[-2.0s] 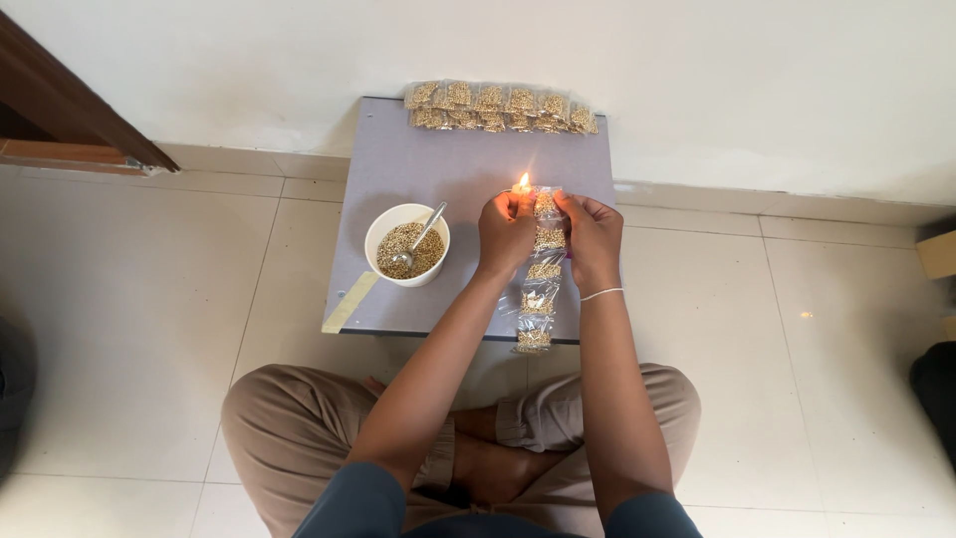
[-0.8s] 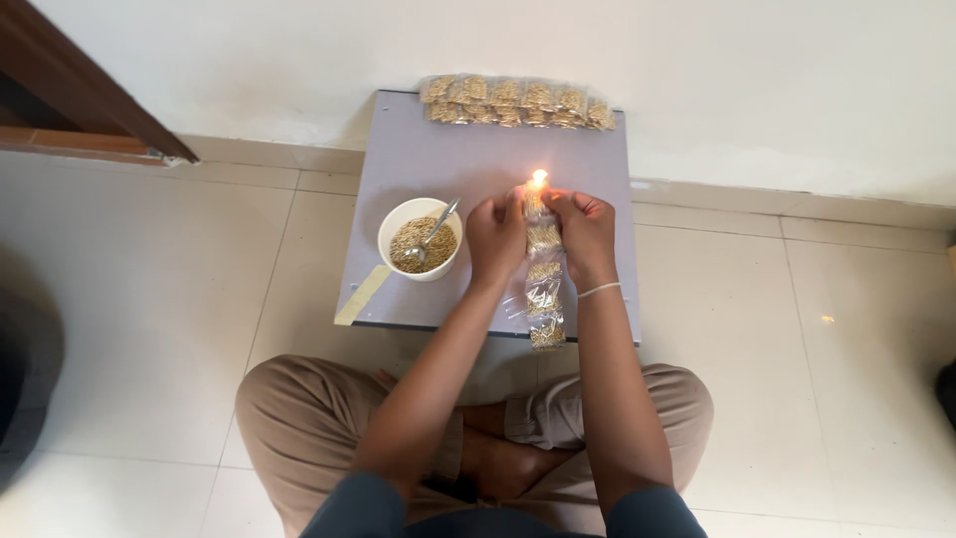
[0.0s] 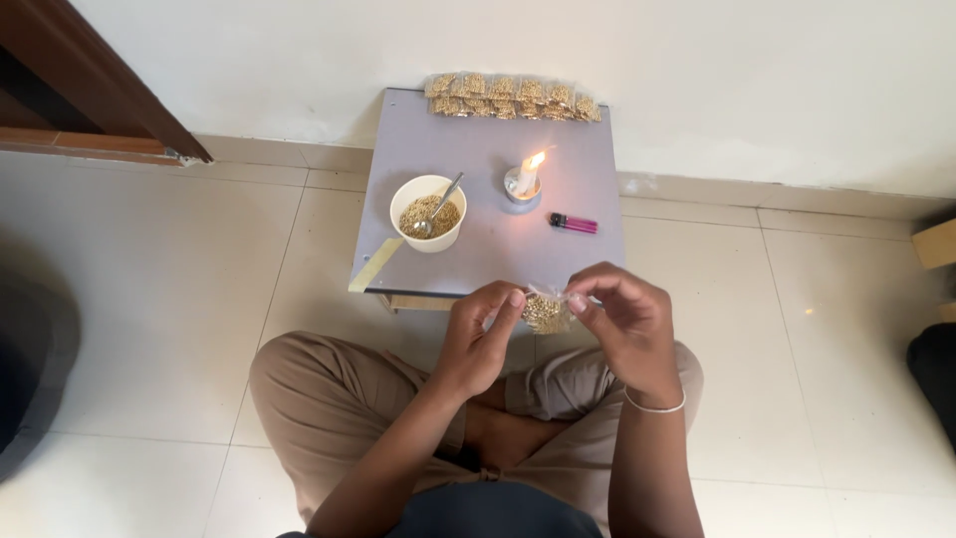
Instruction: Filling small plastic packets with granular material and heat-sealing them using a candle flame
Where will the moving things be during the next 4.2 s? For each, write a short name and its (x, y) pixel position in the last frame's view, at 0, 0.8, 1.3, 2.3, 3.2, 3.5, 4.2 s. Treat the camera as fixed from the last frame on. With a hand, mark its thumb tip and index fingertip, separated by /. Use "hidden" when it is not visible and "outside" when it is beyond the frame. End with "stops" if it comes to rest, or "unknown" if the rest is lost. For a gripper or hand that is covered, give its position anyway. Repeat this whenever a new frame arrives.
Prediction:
clear plastic strip of grain packets: (545, 311) (539, 397) (531, 388) (535, 372) (526, 347) (528, 346) (500, 382)
left hand: (521, 292)/(535, 312) (557, 363)/(558, 337) (545, 360)/(535, 315) (545, 381)/(559, 360) (530, 338)/(550, 303) (535, 348)/(547, 307) (524, 312)/(529, 292)
right hand: (568, 300)/(568, 292) (559, 371)/(557, 369) (592, 323)/(545, 316) (571, 318)/(582, 250) (575, 236)/(637, 123) (569, 248)/(624, 142) (506, 365)/(488, 348)

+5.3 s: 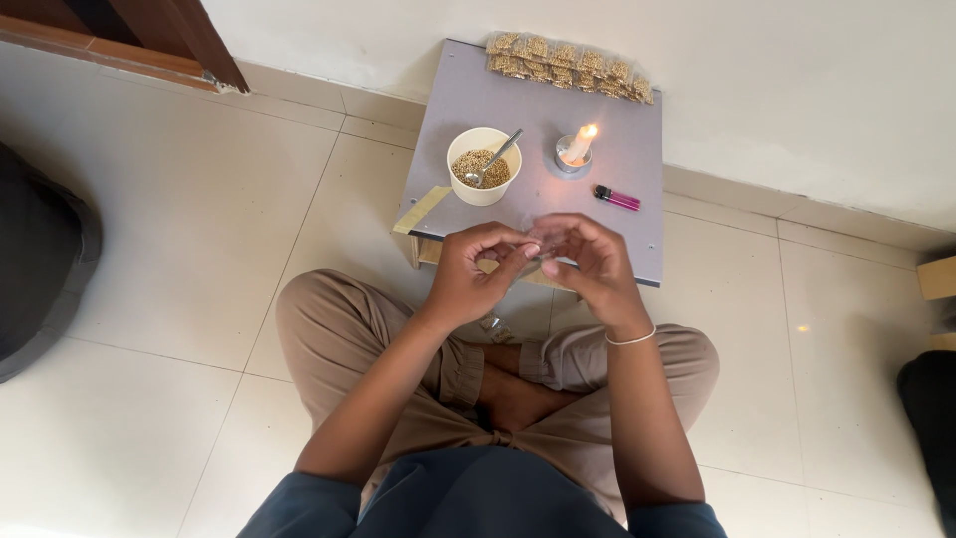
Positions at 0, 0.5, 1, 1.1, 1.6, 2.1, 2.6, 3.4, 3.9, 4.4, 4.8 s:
clear plastic strip of grain packets: (508, 291) (494, 289) (487, 283) (487, 282) (477, 271) (458, 253) (457, 246) (451, 233) stops
metal spoon: (493, 158) (493, 158) (493, 158) (493, 158) (493, 158) (493, 158) (494, 159) (508, 162) (504, 135) (501, 173) (505, 138)
left hand: (535, 248)/(538, 237) (507, 220)/(514, 209) (488, 179)/(491, 169) (490, 177)/(494, 170) (498, 183)/(503, 170) (460, 163)/(465, 154) (459, 178)/(463, 170) (463, 179)/(459, 168) (456, 178)/(455, 165) (463, 176)/(461, 166) (455, 180)/(455, 171)
right hand: (537, 264)/(536, 225) (503, 269)/(508, 261) (503, 250)/(502, 241) (504, 247)/(504, 239) (536, 221)/(533, 205) (511, 150)/(519, 148) (507, 145)/(517, 143) (526, 159)/(528, 156) (529, 145)/(529, 137) (529, 169)/(526, 181) (536, 136)/(537, 148)

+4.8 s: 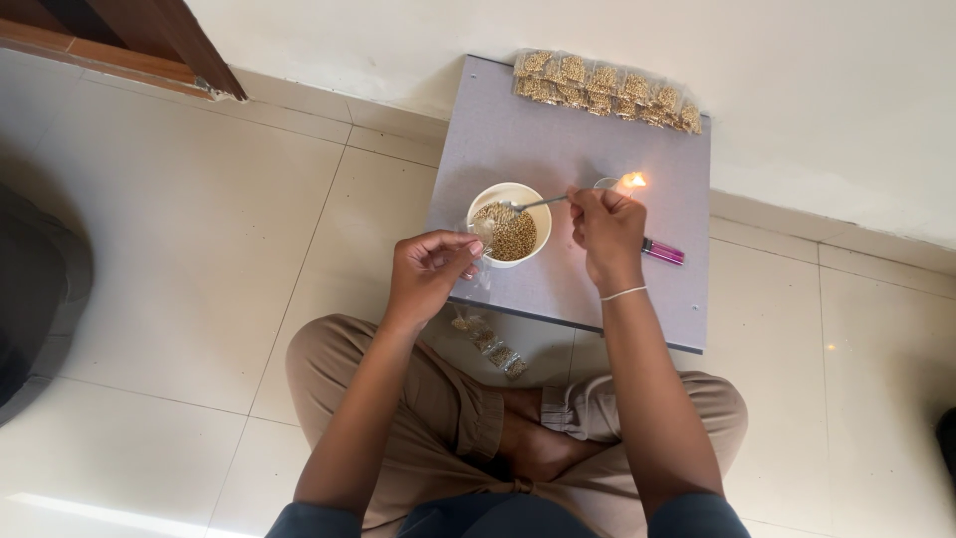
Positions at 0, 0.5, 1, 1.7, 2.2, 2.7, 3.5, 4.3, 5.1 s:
clear plastic strip of grain packets: (466, 312) (473, 309) (476, 307) (496, 309) (488, 322) (493, 338) (574, 411) (603, 412) (621, 447)
metal spoon: (538, 203) (557, 170) (556, 180) (571, 222) (592, 192) (527, 224) stops
left hand: (478, 248)/(477, 235) (502, 242)/(503, 227) (509, 235)/(509, 221) (533, 217)/(545, 216) (508, 233)/(523, 229) (514, 241)/(533, 239) (587, 384)/(593, 362) (622, 378)/(623, 362) (640, 408)/(654, 390)
right hand: (571, 193)/(573, 208) (606, 149)/(608, 166) (596, 159)/(598, 175) (603, 207)/(598, 209) (648, 181)/(635, 194) (561, 306)/(555, 273) (566, 401)/(563, 396) (636, 376)/(634, 367) (660, 405)/(667, 387)

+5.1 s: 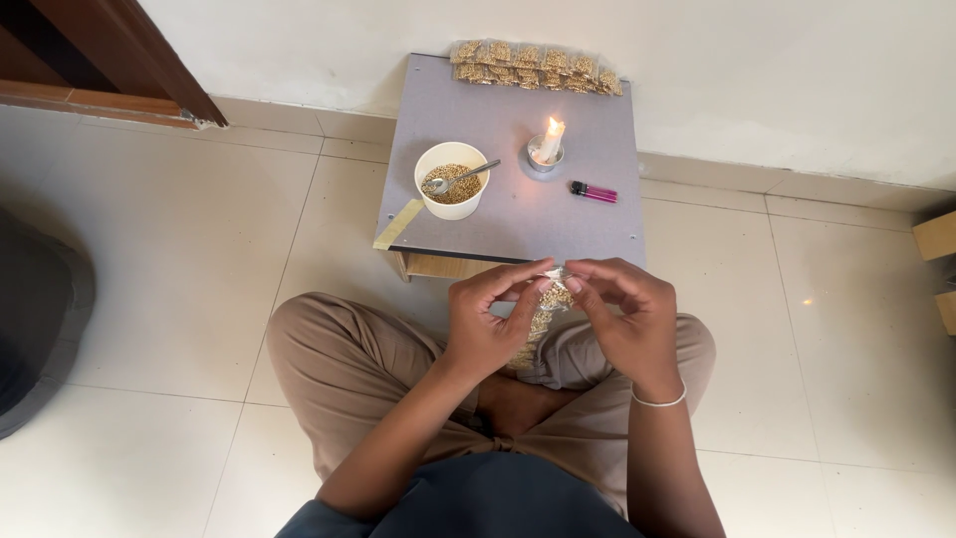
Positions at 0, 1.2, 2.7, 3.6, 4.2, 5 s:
clear plastic strip of grain packets: (538, 318) (536, 278) (554, 219) (555, 218) (553, 215) (555, 209)
left hand: (546, 280)/(551, 259) (558, 227)/(559, 219) (558, 171)/(559, 167) (550, 166)/(554, 162) (551, 156)/(551, 158) (551, 140)/(551, 150)
right hand: (569, 283)/(570, 264) (573, 229)/(572, 226) (586, 167)/(579, 169) (586, 168)/(580, 168) (580, 163)/(575, 165) (576, 147)/(572, 152)

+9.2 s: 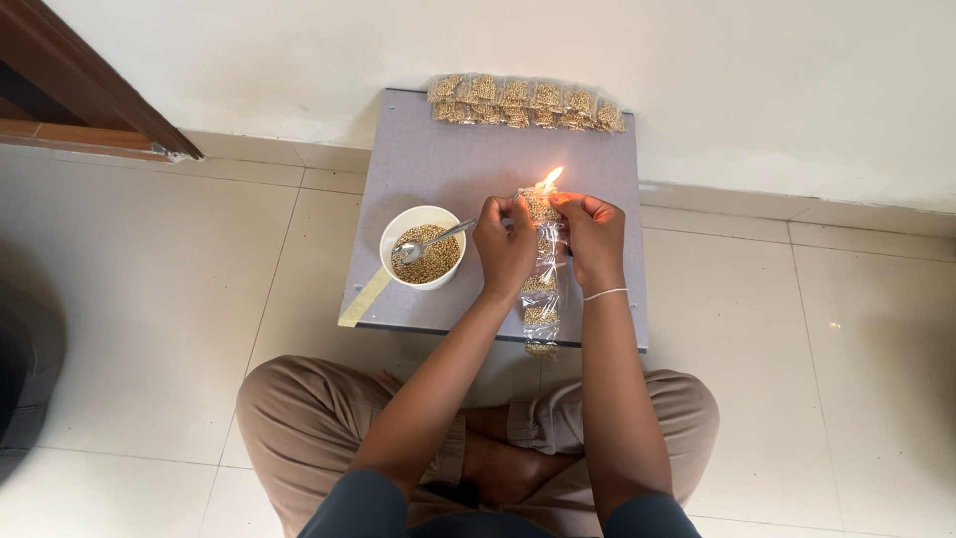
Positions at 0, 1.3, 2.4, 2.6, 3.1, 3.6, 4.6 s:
clear plastic strip of grain packets: (542, 272) (550, 275) (546, 276) (551, 277) (543, 285) (555, 296) (563, 493)
left hand: (519, 203)/(522, 211) (537, 205)/(539, 214) (528, 200)/(531, 210) (537, 202)/(541, 211) (513, 213)/(517, 227) (548, 234)/(552, 238) (589, 474)/(591, 460)
right hand: (553, 198)/(552, 200) (569, 204)/(568, 203) (562, 203)/(560, 204) (577, 205)/(574, 206) (554, 212)/(554, 219) (594, 232)/(592, 224) (608, 444)/(636, 396)

